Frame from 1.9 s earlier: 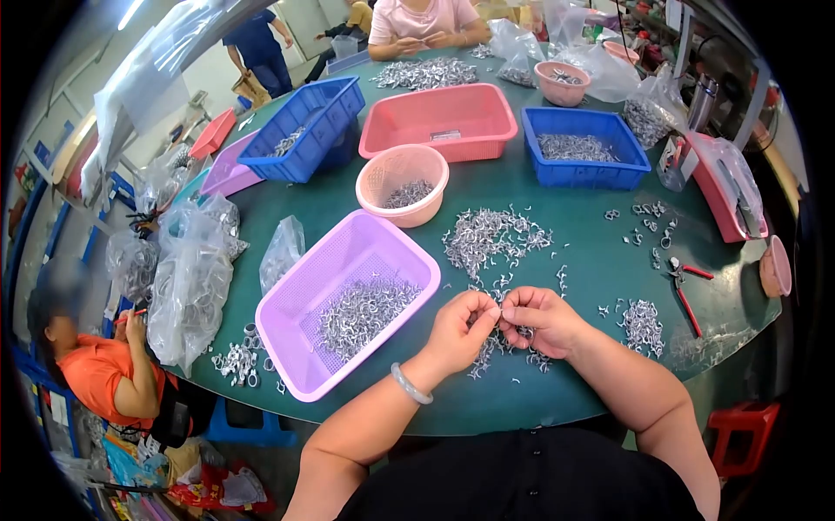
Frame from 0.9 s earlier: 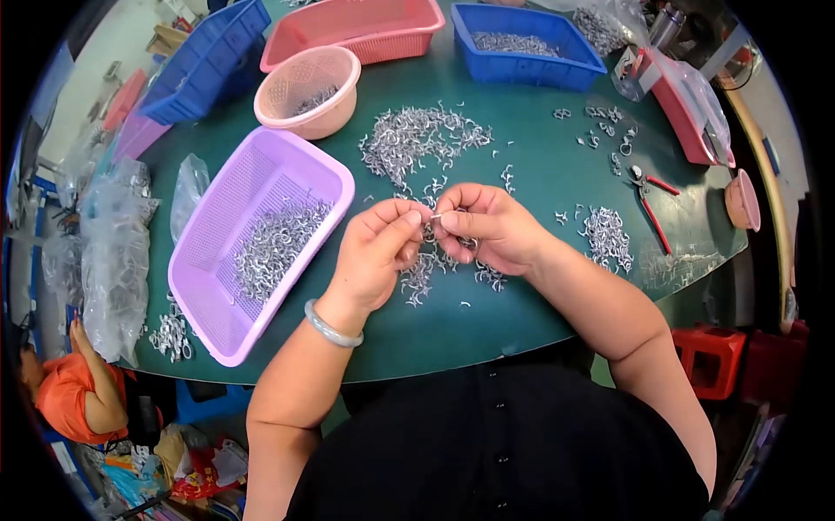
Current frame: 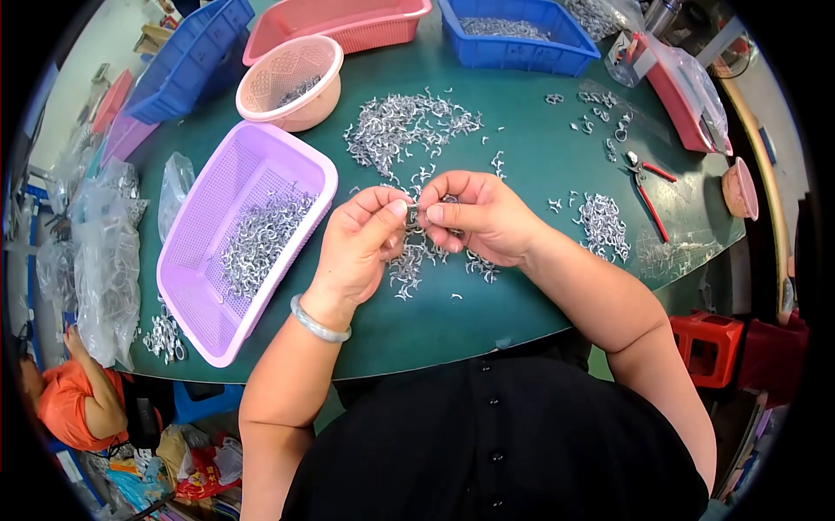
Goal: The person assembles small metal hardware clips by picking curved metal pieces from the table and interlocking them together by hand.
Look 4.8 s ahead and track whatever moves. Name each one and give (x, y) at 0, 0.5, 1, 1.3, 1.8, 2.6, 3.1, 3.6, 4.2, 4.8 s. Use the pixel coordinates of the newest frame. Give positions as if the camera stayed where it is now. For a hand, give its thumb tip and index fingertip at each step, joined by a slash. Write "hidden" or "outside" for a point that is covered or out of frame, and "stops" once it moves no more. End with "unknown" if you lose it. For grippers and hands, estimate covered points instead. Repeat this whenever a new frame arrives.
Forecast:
left hand: (401, 204)/(406, 203) (390, 204)/(399, 206) (407, 203)/(419, 221) (404, 206)/(416, 211) (406, 208)/(410, 218) (398, 205)/(420, 222) (404, 210)/(423, 229) (402, 206)/(417, 226) (407, 209)/(416, 218) (413, 214)/(415, 213)
right hand: (432, 210)/(426, 205) (435, 206)/(428, 192) (433, 204)/(424, 189) (432, 203)/(422, 187) (436, 204)/(424, 188) (439, 200)/(428, 186) (438, 200)/(422, 185) (434, 205)/(423, 187) (433, 208)/(423, 189) (431, 203)/(424, 195)

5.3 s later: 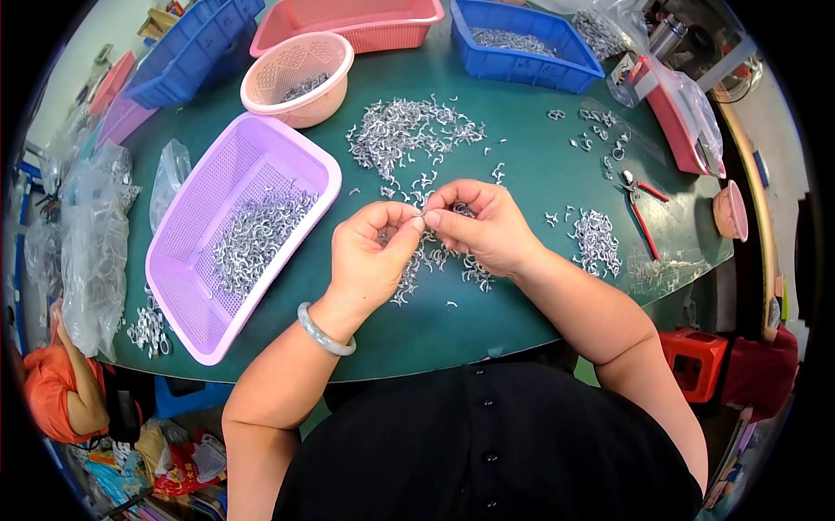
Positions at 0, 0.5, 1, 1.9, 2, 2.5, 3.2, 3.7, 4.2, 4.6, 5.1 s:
handful of curved metal pieces: (461, 210) (461, 209) (454, 215) (450, 223) (451, 224) (456, 244) (454, 244) (457, 248) stops
left hand: (420, 220)/(420, 218) (419, 221)/(422, 220) (387, 209)/(391, 212) (436, 236)/(440, 231) (437, 232)/(437, 229) (407, 205)/(415, 208) (423, 217)/(426, 218) (421, 216)/(424, 217) (418, 220)/(420, 223) stops
right hand: (433, 216)/(430, 214) (434, 212)/(430, 212) (461, 164)/(432, 192) (455, 174)/(429, 201) (457, 176)/(423, 202) (434, 212)/(429, 219) (439, 208)/(430, 222) (441, 210)/(435, 228) stops

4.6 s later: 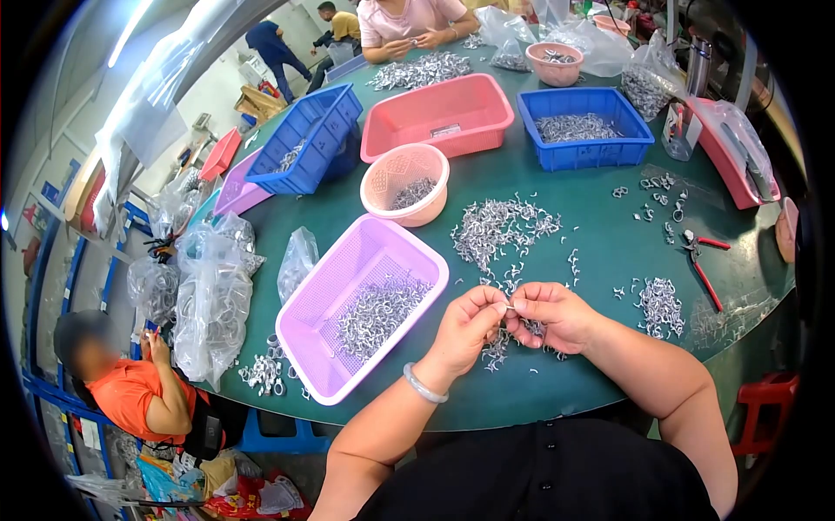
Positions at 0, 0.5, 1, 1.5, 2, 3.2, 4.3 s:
handful of curved metal pieces: (532, 327) (533, 328) (534, 317) (535, 310) (532, 309) (530, 315) (533, 316)
handful of assembled metal clips: hidden hidden hidden (409, 299) (338, 321) hidden hidden
left hand: (503, 304)/(504, 306) (502, 305)/(505, 308) (485, 293)/(488, 294) (396, 289)/(405, 280) (325, 301)/(339, 291) (505, 291)/(506, 294) (491, 289)/(494, 286)
right hand: (519, 298)/(515, 311) (518, 300)/(515, 314) (522, 286)/(515, 307) (537, 264)/(518, 294) (536, 262)/(515, 293) (518, 289)/(513, 297) (522, 292)/(514, 298)

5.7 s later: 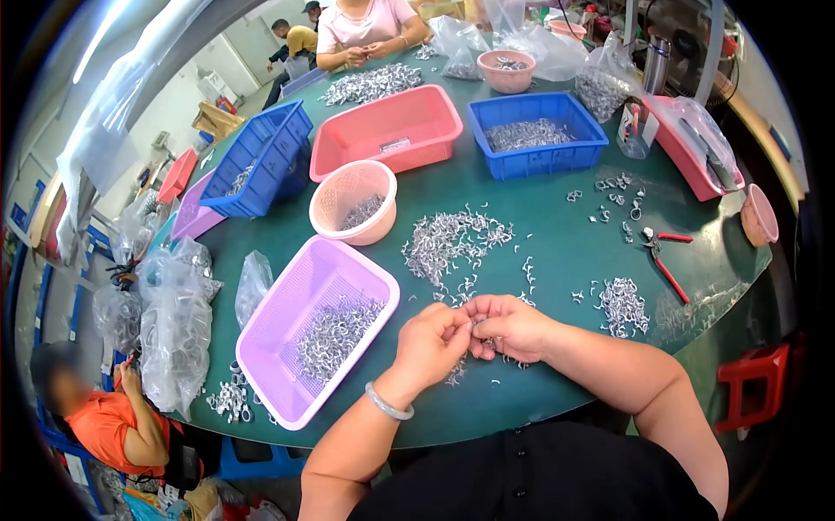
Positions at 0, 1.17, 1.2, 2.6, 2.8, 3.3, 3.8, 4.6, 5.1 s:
handful of curved metal pieces: (488, 339) hidden hidden (493, 318) (490, 312) (484, 313) (482, 319) stops
small curved metal clip: hidden (461, 310) (462, 309) (451, 311) (442, 315) hidden hidden hidden hidden
left hand: (466, 329)/(463, 328) (452, 312)/(458, 304) (452, 312)/(457, 303) (443, 305)/(448, 311) (435, 312)/(432, 315) (466, 322)/(469, 311) (463, 316)/(465, 313) (457, 315)/(461, 306) (437, 302)/(443, 294)
right hand: (473, 330)/(458, 321) (471, 310)/(468, 314) (471, 310)/(468, 313) (483, 294)/(475, 300) (487, 284)/(475, 292) (486, 282)/(474, 292) (481, 289)/(469, 299) (474, 306)/(469, 314) (482, 287)/(465, 306)

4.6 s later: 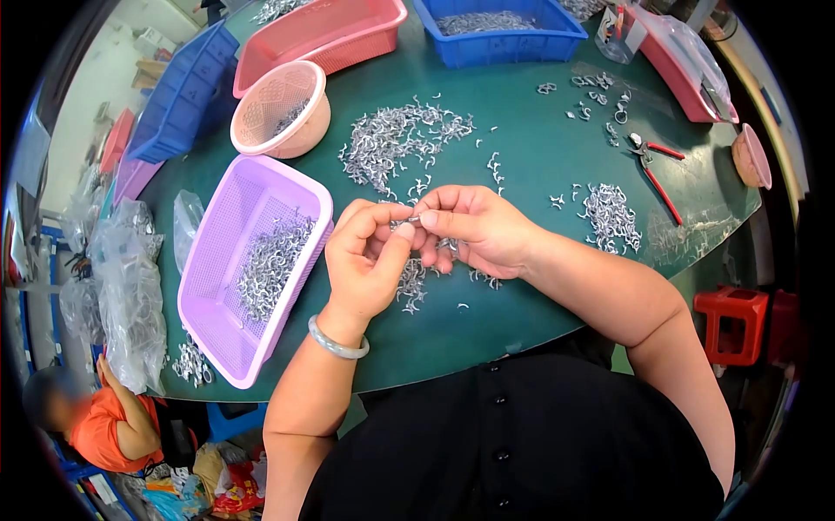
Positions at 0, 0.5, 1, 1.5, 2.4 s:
handful of curved metal pieces: (447, 244) (444, 237) (443, 245) (446, 238) (449, 222)
small curved metal clip: hidden hidden (424, 221) (382, 212) (383, 224)
left hand: (405, 227)/(409, 215) (379, 212)/(386, 201) (417, 230)/(416, 230) (381, 210)/(386, 219) (370, 210)/(382, 205)
right hand: (426, 213)/(420, 225) (435, 187)/(416, 214) (427, 196)/(407, 223) (429, 201)/(413, 218) (441, 173)/(424, 202)

